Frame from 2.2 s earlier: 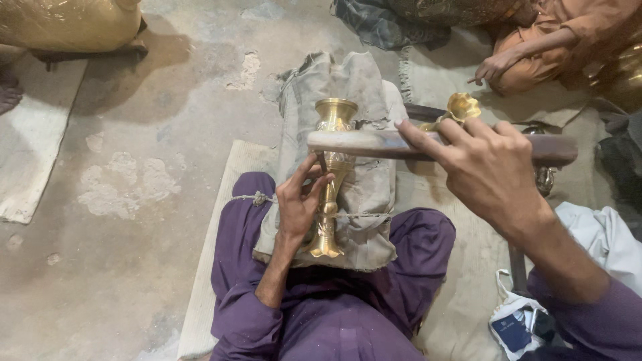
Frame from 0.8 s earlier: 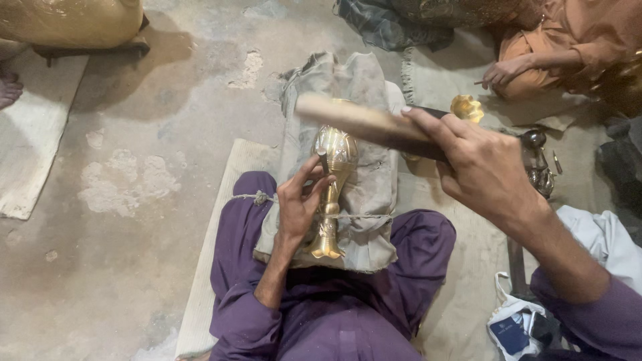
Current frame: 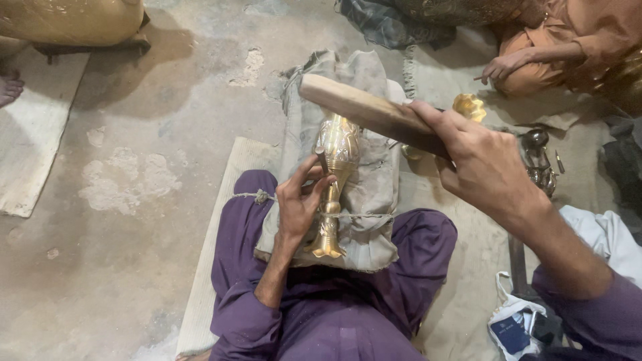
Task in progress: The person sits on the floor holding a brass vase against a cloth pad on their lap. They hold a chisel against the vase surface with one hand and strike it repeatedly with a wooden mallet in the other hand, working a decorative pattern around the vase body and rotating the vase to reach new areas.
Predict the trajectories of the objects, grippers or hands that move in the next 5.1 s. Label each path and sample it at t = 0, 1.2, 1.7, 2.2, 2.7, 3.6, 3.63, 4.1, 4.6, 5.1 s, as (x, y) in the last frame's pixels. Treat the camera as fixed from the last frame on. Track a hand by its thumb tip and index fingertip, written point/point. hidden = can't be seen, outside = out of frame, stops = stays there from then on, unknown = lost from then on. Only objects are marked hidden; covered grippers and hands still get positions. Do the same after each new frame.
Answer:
wooden mallet stick: (409, 125) (435, 137) (435, 136) (433, 136) (431, 137) (427, 128) (418, 125) (426, 133) (416, 129) (384, 107)
right hand: (428, 153)/(414, 103) (427, 140)/(400, 113) (430, 141)/(395, 112) (427, 140)/(393, 115) (426, 142)/(389, 117) (422, 133)/(393, 106) (417, 138)/(394, 101) (418, 138)/(389, 112) (416, 157)/(391, 115) (412, 144)/(390, 85)

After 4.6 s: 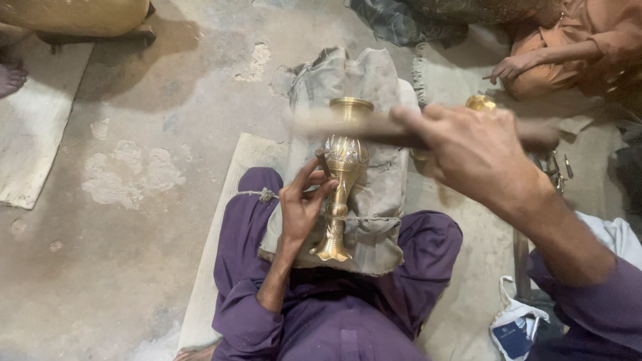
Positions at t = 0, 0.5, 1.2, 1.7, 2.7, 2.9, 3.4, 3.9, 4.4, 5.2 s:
wooden mallet stick: (425, 130) (394, 108) (435, 133) (435, 139) (413, 200) (402, 169) (398, 151) (378, 210) (320, 240) (424, 222)
small metal chisel: (324, 164) (324, 166) (325, 164) (325, 165) (337, 167) (338, 166) (334, 166) (297, 180) (304, 183) (342, 171)
engraved brass vase: (342, 178) (342, 178) (342, 176) (341, 176) (335, 176) (333, 176) (330, 175) stops
left hand: (334, 183)/(322, 155) (335, 183)/(320, 154) (334, 181)/(322, 153) (330, 181)/(323, 151) (336, 188)/(336, 157) (336, 187)/(337, 157) (335, 186)/(334, 157) (313, 194)/(299, 170) (327, 194)/(308, 171) (340, 185)/(350, 158)
right hand: (424, 159)/(400, 116) (422, 146)/(402, 85) (419, 150)/(404, 118) (423, 156)/(411, 127) (363, 237)/(375, 228) (388, 215)/(394, 198) (417, 178)/(424, 153) (374, 241)/(378, 219) (342, 261)/(344, 236) (368, 240)/(380, 236)

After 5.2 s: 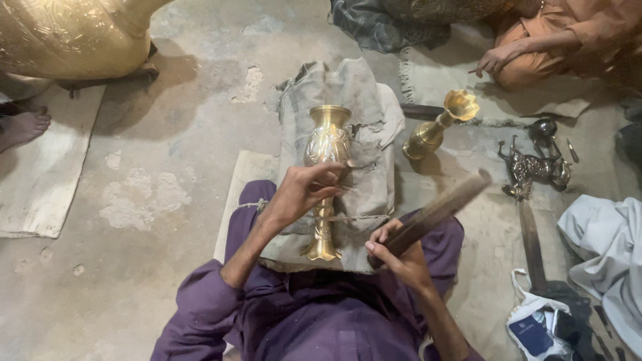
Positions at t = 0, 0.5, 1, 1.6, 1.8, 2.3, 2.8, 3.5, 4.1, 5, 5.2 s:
wooden mallet stick: (426, 221) (430, 199) (419, 197) (430, 191) (422, 199) (423, 197) (421, 197) (417, 200) (428, 197) (432, 191) (425, 196)
small metal chisel: (338, 178) (358, 179) (359, 178) (360, 178) (361, 177) (359, 176) (360, 175) (356, 177) stops
left hand: (337, 191)/(344, 164) (343, 197)/(359, 172) (342, 195)/(358, 171) (342, 195)/(358, 171) (343, 196)/(358, 171) (341, 194)/(356, 169) (340, 194)/(356, 170) stops
right hand: (371, 244)/(383, 238) (401, 226)/(412, 223) (406, 221)/(419, 206) (418, 221)/(426, 198) (419, 220)/(427, 203) (422, 218)/(427, 203) (430, 221)/(433, 202) (427, 218)/(431, 192) (433, 218)/(435, 193) (432, 209)/(434, 185) (432, 217)/(432, 189)

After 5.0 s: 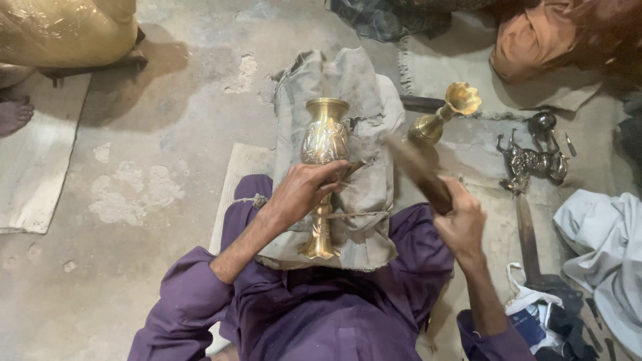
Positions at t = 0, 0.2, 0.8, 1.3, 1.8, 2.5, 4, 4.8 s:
wooden mallet stick: (429, 185) (422, 190) (423, 185) (432, 179) (428, 177) (451, 155) (445, 148) (415, 166)
right hand: (429, 203)/(432, 179) (429, 211)/(430, 183) (433, 203)/(436, 180) (425, 201)/(430, 177) (441, 202)/(443, 175) (431, 194)/(434, 166) (429, 188)/(429, 155) (423, 180)/(419, 153)

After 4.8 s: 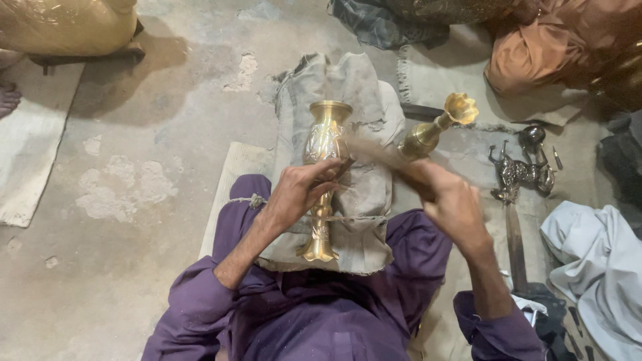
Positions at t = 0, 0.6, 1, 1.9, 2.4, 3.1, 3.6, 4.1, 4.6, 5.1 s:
wooden mallet stick: (411, 172) (406, 175) (416, 171) (413, 169) (414, 169) (457, 183) (420, 231) (412, 166) (401, 172) (412, 151)
small metal chisel: (344, 166) (342, 169) (343, 168) (342, 165) (339, 167) (319, 162) (318, 159) (329, 165) (339, 165) (339, 164)
left hand: (335, 187)/(342, 161) (337, 189)/(341, 162) (337, 187)/(344, 157) (335, 186)/(339, 159) (334, 188)/(334, 160) (322, 178)/(320, 153) (323, 176)/(316, 144) (328, 183)/(330, 154) (333, 184)/(338, 156) (334, 183)/(338, 155)
right hand: (418, 187)/(415, 160) (419, 186)/(414, 161) (435, 195)/(427, 164) (433, 186)/(421, 156) (434, 194)/(424, 161) (458, 205)/(462, 171) (363, 244)/(378, 237) (398, 208)/(414, 180) (417, 197)/(411, 154) (429, 181)/(419, 137)

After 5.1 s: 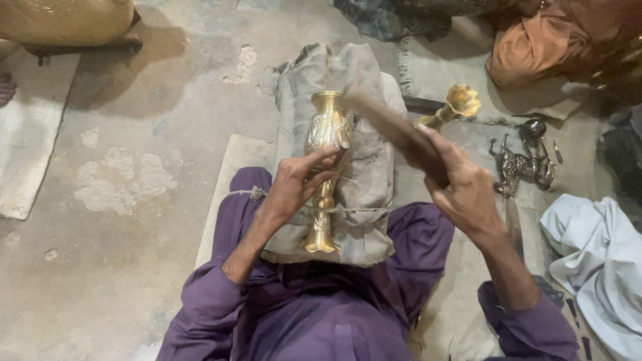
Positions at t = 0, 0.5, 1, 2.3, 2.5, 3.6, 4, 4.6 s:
wooden mallet stick: (413, 143) (414, 135) (419, 159) (416, 133) (416, 142) (422, 116) (438, 146) (422, 122)
right hand: (430, 174)/(421, 129) (427, 174)/(416, 123) (436, 179)/(421, 136) (436, 170)/(420, 122) (437, 161)/(418, 118) (446, 153)/(422, 103) (449, 152)/(417, 116) (451, 152)/(428, 107)

